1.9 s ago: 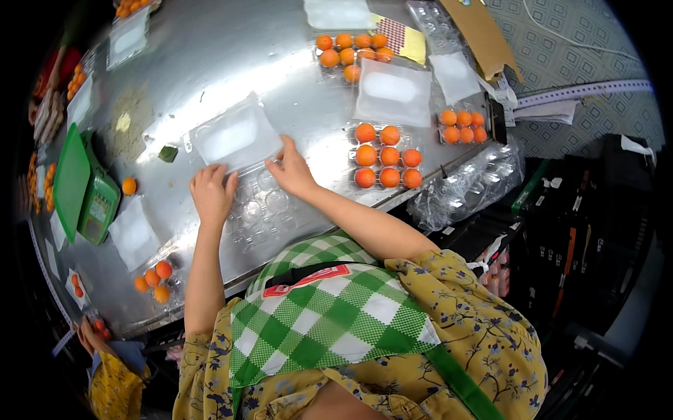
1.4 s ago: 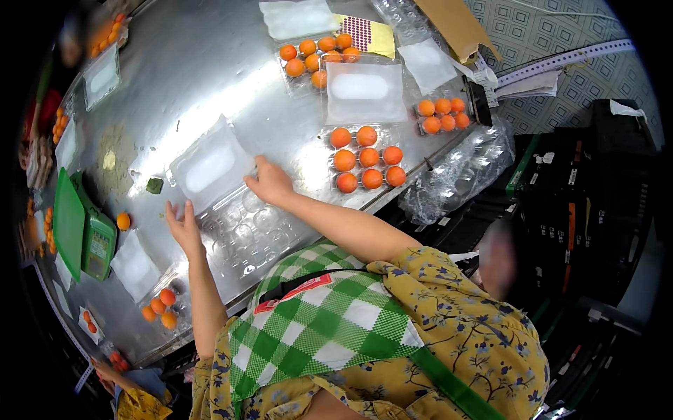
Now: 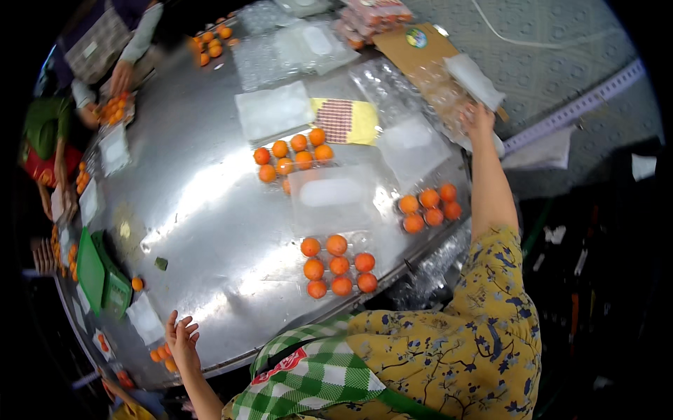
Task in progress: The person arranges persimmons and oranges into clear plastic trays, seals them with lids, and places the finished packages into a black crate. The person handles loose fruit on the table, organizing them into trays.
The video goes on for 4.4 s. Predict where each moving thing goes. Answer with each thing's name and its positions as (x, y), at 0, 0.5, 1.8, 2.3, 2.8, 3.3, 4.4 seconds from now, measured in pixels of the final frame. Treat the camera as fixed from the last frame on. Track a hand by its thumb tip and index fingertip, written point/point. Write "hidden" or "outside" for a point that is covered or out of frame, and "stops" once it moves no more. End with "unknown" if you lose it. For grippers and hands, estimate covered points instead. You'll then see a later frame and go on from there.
clear clamshell box of persimmons: hidden hidden outside (177, 395) (222, 290) stops
left hand: (179, 322)/(175, 311) (200, 396)/(197, 393) outside (173, 411)/(176, 413) (208, 316)/(212, 320) (206, 295)/(208, 290) (214, 276)/(202, 259)
right hand: (476, 102)/(478, 101) (459, 87)/(465, 83) (299, 261)/(299, 230) (221, 358)/(214, 341) (246, 273)/(249, 261) (218, 271)/(216, 246) (241, 333)/(247, 304)

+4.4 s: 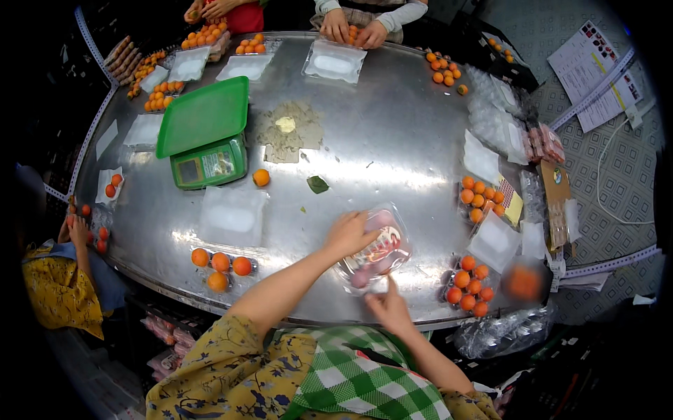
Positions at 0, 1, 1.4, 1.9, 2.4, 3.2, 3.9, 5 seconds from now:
clear clamshell box of persimmons: (372, 249) (365, 247) (367, 245) (366, 248) (365, 251) (364, 251) (369, 248) (382, 267)
white foam sheet: hidden hidden hidden (362, 250) (361, 262) (373, 209) (398, 232) hidden
left hand: (375, 233)/(366, 212) (349, 275)/(347, 271) (345, 269)/(343, 270) (342, 281)/(339, 280) (320, 293)/(317, 298) (312, 293)/(316, 292) (319, 257)/(323, 249) (374, 256)/(375, 234)
right hand: (367, 297)/(385, 276) (358, 279)/(364, 249) (353, 269)/(349, 244) (418, 197)/(416, 178) (374, 291)/(376, 282) (393, 189)/(398, 178) (408, 249)/(407, 226) (382, 301)/(375, 298)

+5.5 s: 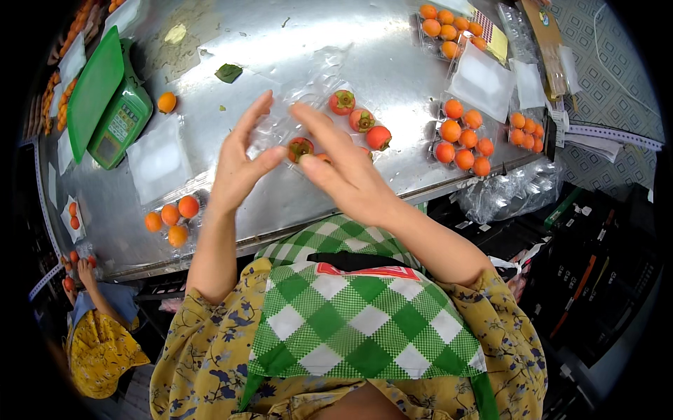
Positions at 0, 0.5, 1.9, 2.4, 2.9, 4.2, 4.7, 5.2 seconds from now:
clear clamshell box of persimmons: (313, 131) (293, 136) (324, 133) stops
white foam sheet: hidden (336, 140) (325, 94) stops
persimmon: (347, 123) (347, 123) (347, 123) (355, 115) (365, 115) (347, 165) (343, 166) (336, 165)
left hand: (276, 134)/(276, 103) (215, 163)/(222, 161) (302, 216)/(289, 190) (308, 202)/(301, 191) (333, 178)/(330, 168) (347, 184)/(344, 135) (348, 181)/(344, 136) (322, 158)/(342, 138)
right hand: (306, 166)/(301, 123) (367, 172)/(370, 169) (375, 97)/(378, 79) (352, 130)/(366, 108) (355, 127)/(370, 107) (369, 170)/(349, 163) (363, 174)/(347, 163) (365, 184)/(374, 148)

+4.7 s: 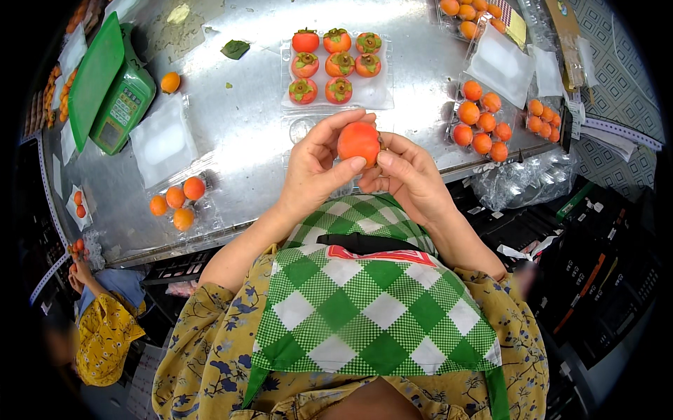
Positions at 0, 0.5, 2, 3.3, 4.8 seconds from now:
persimmon: (359, 144) (351, 142) (388, 146) (390, 153) (544, 92)
left hand: (364, 159)/(360, 111) (337, 134)/(358, 114) (361, 149)/(368, 137) (376, 160)/(380, 131) (368, 118)/(371, 111)
right hand: (380, 153)/(363, 141) (381, 163)/(392, 126) (399, 163)/(383, 120) (402, 160)/(391, 128) (546, 83)/(547, 80)

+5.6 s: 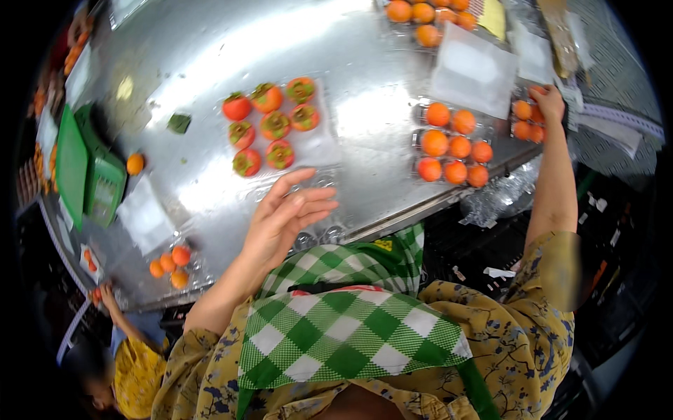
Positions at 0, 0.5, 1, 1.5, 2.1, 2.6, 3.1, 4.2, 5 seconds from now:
persimmon: (304, 118) (304, 118) (307, 115) (298, 211) (320, 246) (325, 240) (324, 227) (322, 242) (320, 246)
left hand: (300, 195)/(311, 172) (276, 192)/(281, 175) (277, 202)/(285, 184) (304, 228)/(304, 182) (329, 260)/(316, 221) (312, 258)/(314, 202) (311, 238)/(314, 196) (328, 258)/(317, 215) (288, 210)/(334, 222)
right hand: (531, 90)/(544, 87) (390, 112)/(399, 81) (307, 131)/(318, 105) (315, 229)/(313, 177) (341, 233)/(312, 229) (326, 250)/(329, 216) (329, 245)/(327, 199) (334, 252)/(325, 214) (331, 275)/(309, 224)

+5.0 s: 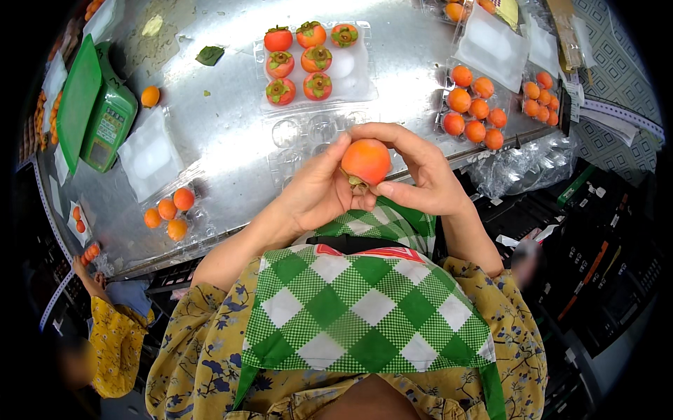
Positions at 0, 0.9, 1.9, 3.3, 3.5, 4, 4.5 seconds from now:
persimmon: (366, 162) (365, 151) (508, 98) (493, 97) hidden hidden hidden
clear clamshell box of persimmons: (482, 77) (482, 77) (482, 77) (477, 83) (478, 110) (461, 111) (476, 106)
left hand: (329, 130)/(374, 149) (350, 136)/(375, 136) (334, 137)/(358, 142) (453, 54)/(456, 41) (437, 88)/(459, 71) (428, 112)/(423, 114) (436, 95)/(430, 98)
right hand: (378, 190)/(361, 132) (384, 158)/(391, 129) (497, 98)/(510, 94) (516, 77)/(522, 74) (516, 126)/(522, 102) (495, 133)/(492, 133) (508, 132)/(508, 139)

